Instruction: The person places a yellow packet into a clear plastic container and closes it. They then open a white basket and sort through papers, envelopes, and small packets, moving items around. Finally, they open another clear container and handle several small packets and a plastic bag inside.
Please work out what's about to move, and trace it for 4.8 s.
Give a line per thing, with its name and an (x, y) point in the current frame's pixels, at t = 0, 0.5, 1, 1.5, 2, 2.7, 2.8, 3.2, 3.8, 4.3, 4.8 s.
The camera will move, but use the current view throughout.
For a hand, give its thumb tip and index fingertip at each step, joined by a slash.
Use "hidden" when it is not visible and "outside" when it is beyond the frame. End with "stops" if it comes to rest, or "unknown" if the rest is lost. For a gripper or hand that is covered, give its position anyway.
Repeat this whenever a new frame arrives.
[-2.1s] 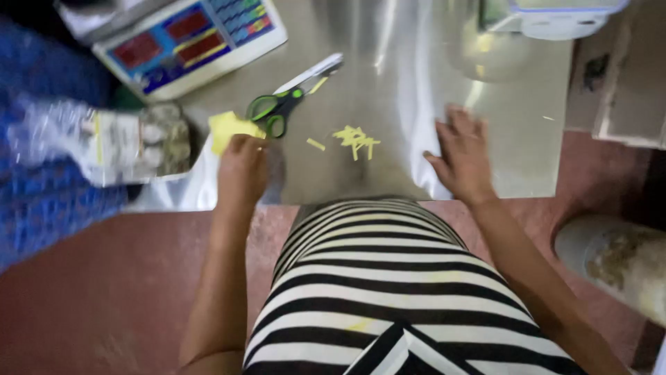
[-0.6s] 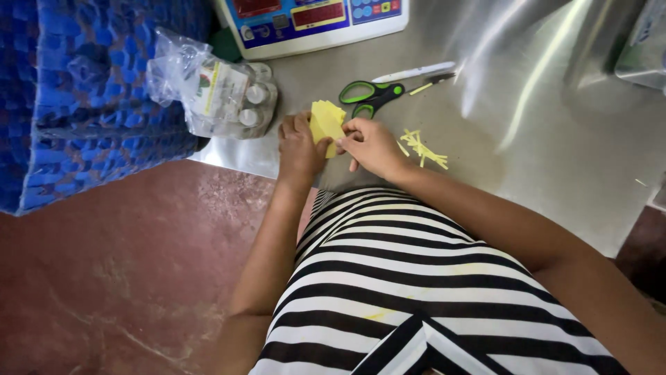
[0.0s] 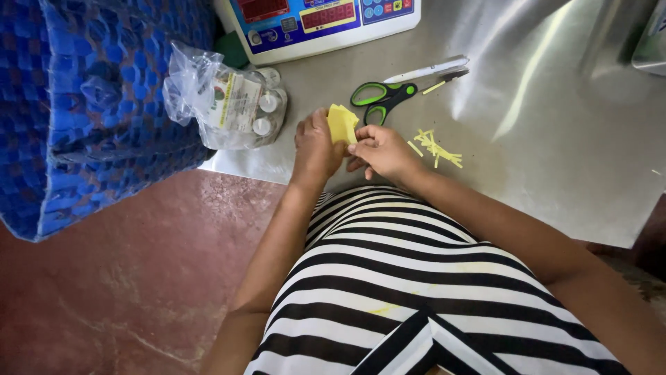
stack of yellow paper slips: (342, 125) (344, 127) (349, 135) (358, 145) (399, 145) (581, 123) (621, 103) outside outside (649, 114) (649, 114)
clear plastic container: (651, 44) (651, 44) (651, 44) (651, 44) (651, 44) (651, 44) (651, 44) (651, 44) (651, 44) outside outside
left hand: (344, 146)/(327, 114) (346, 152)/(330, 115) (339, 150)/(339, 128) (350, 156)/(346, 133) (396, 156)/(391, 152) (616, 132)/(593, 120) outside/(636, 103) outside outside outside outside
right hand: (352, 147)/(352, 138) (348, 151)/(347, 144) (352, 155)/(354, 145) (367, 152)/(358, 139) (444, 143)/(439, 138) outside outside outside outside outside outside

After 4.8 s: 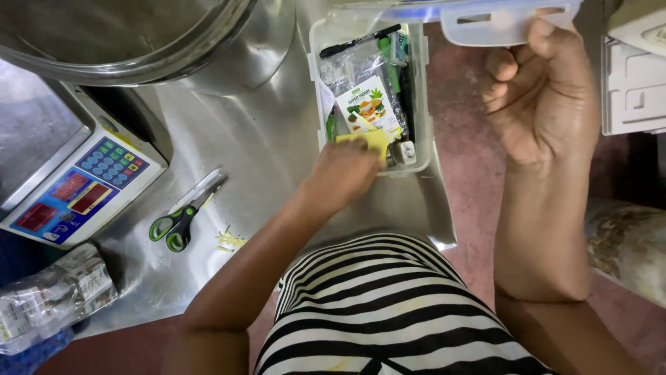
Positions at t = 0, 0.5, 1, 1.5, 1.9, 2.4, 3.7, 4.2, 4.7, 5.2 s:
clear lid with blue handle: (458, 12) (487, 26) (487, 34) (489, 38) (491, 40) (421, 70) (423, 124) (423, 124) hidden hidden
small clear plastic bag with dark packet: (352, 71) (360, 72) (369, 88) (389, 84) (393, 81) hidden hidden hidden hidden hidden
left hand: (383, 165)/(369, 166) (404, 97)/(389, 92) (341, 130)/(342, 134) (389, 50)/(388, 83) (341, 83)/(344, 91) (340, 91)/(346, 96) (422, 274)/(406, 273) (649, 360)/(650, 349) outside outside
right hand: (534, 29)/(540, 22) (540, 53)/(555, 56) (544, 54)/(555, 56) (540, 59)/(556, 54) (534, 66)/(544, 64) (446, 155)/(444, 138) (517, 293)/(509, 299) outside/(657, 364) outside outside

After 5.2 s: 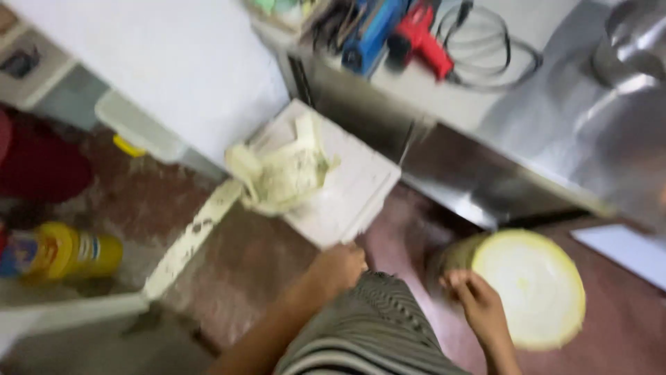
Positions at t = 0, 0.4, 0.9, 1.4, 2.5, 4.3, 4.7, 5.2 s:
cream plastic basket: (286, 16) (286, 16) (286, 16) (286, 16) (305, 21) outside (536, 60) (541, 51)
folded white stapled paper: hidden outside outside outside outside outside (551, 82) (540, 110)
green pouches with yellow sticker: hidden outside outside outside outside outside (546, 22) (544, 29)
roll of clear tape: hidden (285, 10) (285, 10) (285, 10) (285, 10) outside (505, 53) (513, 51)
light blue printed label: hidden hidden hidden hidden outside hidden (579, 4) outside
left hand: (364, 272)/(353, 274) (400, 176)/(387, 182) (333, 61)/(327, 63) outside (270, 17)/(257, 30) outside (497, 46)/(486, 36) (500, 42)/(486, 19)
right hand: (455, 279)/(450, 286) (512, 169)/(505, 174) (494, 104)/(488, 108) (464, 111)/(462, 113) outside outside (595, 88)/(604, 81) (587, 101)/(606, 103)

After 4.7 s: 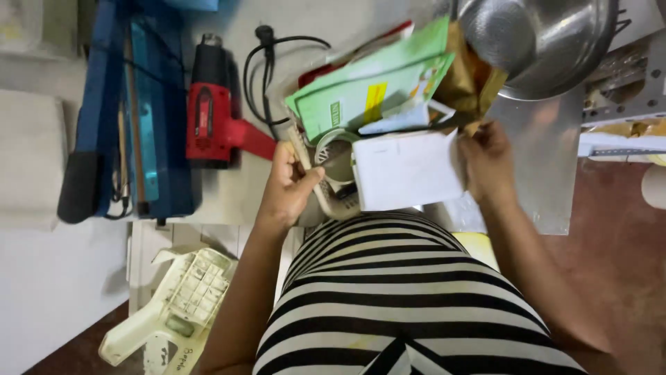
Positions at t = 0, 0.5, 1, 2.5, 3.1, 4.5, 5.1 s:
folded white stapled paper: (408, 170) (410, 176) (418, 195) (414, 198) (413, 195) (420, 178) (420, 178)
green pouches with yellow sticker: (369, 89) (371, 101) (407, 101) (407, 94) (426, 101) (424, 83) (431, 82)
light blue printed label: (398, 121) (419, 124) (419, 124) (419, 124) (419, 124) (411, 107) (399, 104)
left hand: (323, 166)/(301, 157) (325, 149)/(289, 122) (371, 104)/(372, 96) (392, 114)/(400, 105) (371, 120)/(391, 100) (383, 108)/(368, 100) (379, 114)/(376, 74)
right hand: (459, 135)/(466, 123) (455, 164)/(476, 147) (465, 184)/(468, 151) (464, 175)/(465, 150) (453, 169)/(445, 151) (458, 146)/(447, 140) (463, 133)/(453, 129)

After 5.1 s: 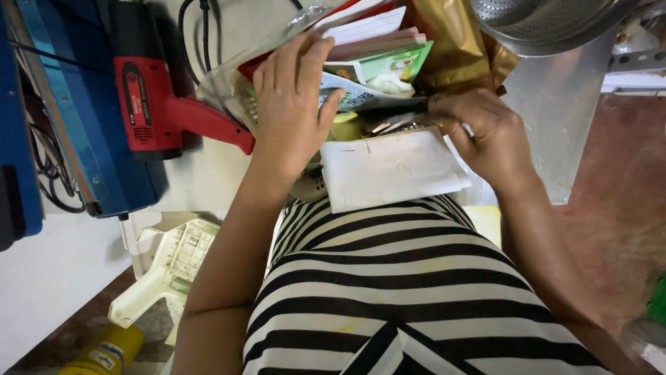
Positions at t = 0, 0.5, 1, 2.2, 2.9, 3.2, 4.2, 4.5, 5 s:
folded white stapled paper: (393, 169) (369, 183) (380, 163) (388, 84) (386, 87) (388, 86) (384, 88) (379, 116) (372, 138)
green pouches with yellow sticker: (390, 68) (341, 89) (254, 122) (254, 122) (254, 122) (254, 122) (254, 122) (254, 122) (314, 101)
roll of clear tape: hidden (300, 146) (300, 146) (348, 132) (327, 138) (332, 137) (320, 167) (316, 171) (288, 167)
light blue printed label: (354, 94) (341, 106) (339, 132) (340, 69) (338, 72) (335, 72) (336, 74) (335, 87) (340, 122)
left hand: (342, 92)/(328, 44) (308, 96)/(292, 75) (296, 178)/(289, 174) (312, 136)/(305, 121) (318, 151)/(303, 143) (326, 142)/(319, 103) (317, 182)/(318, 150) (307, 175)/(309, 153) (280, 105)/(267, 87)
right hand: (445, 116)/(433, 110) (432, 191)/(419, 126) (419, 154)/(388, 131) (430, 93)/(413, 80) (430, 95)/(410, 82) (427, 93)/(410, 79) (421, 92)/(406, 82) (423, 110)/(396, 102) (406, 135)/(374, 121)

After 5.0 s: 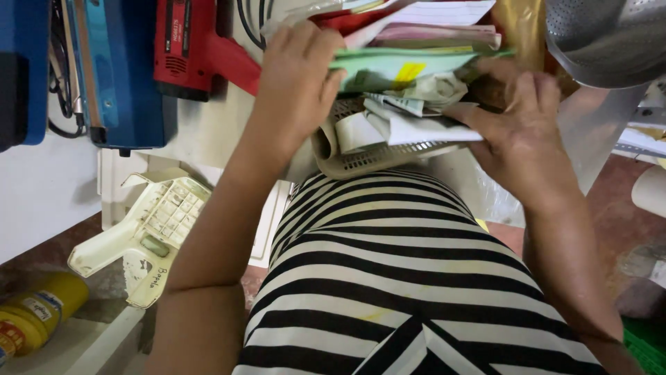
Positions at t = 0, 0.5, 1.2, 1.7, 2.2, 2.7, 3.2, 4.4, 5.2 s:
folded white stapled paper: (429, 127) (425, 154) (424, 144) (424, 149) (426, 148) (431, 149) (471, 169) stops
green pouches with yellow sticker: (411, 69) (407, 107) (403, 125) (396, 121) (405, 123) (404, 124) (453, 113) hidden hidden
folded white lined paper: (427, 17) (427, 17) (378, 81) (404, 60) (441, 48) (454, 44) (465, 53) (559, 93) (605, 86)
pink paper sheets: (437, 36) (437, 36) (384, 66) (407, 88) (428, 73) (450, 71) (458, 82) (458, 82) hidden
left hand: (344, 71)/(340, 48) (368, 137)/(364, 120) (378, 128)/(400, 99) (369, 89)/(364, 62) (388, 74)/(390, 53) (425, 52)/(421, 57) (443, 66)/(435, 51) (432, 133)/(443, 144) (566, 252)/(588, 11)
right hand: (462, 133)/(441, 110) (454, 141)/(409, 117) (422, 138)/(410, 111) (432, 130)/(408, 116) (434, 133)/(412, 113) (426, 135)/(416, 113) (469, 149)/(512, 58) (545, 102)/(538, 69) (579, 215)/(611, 31)

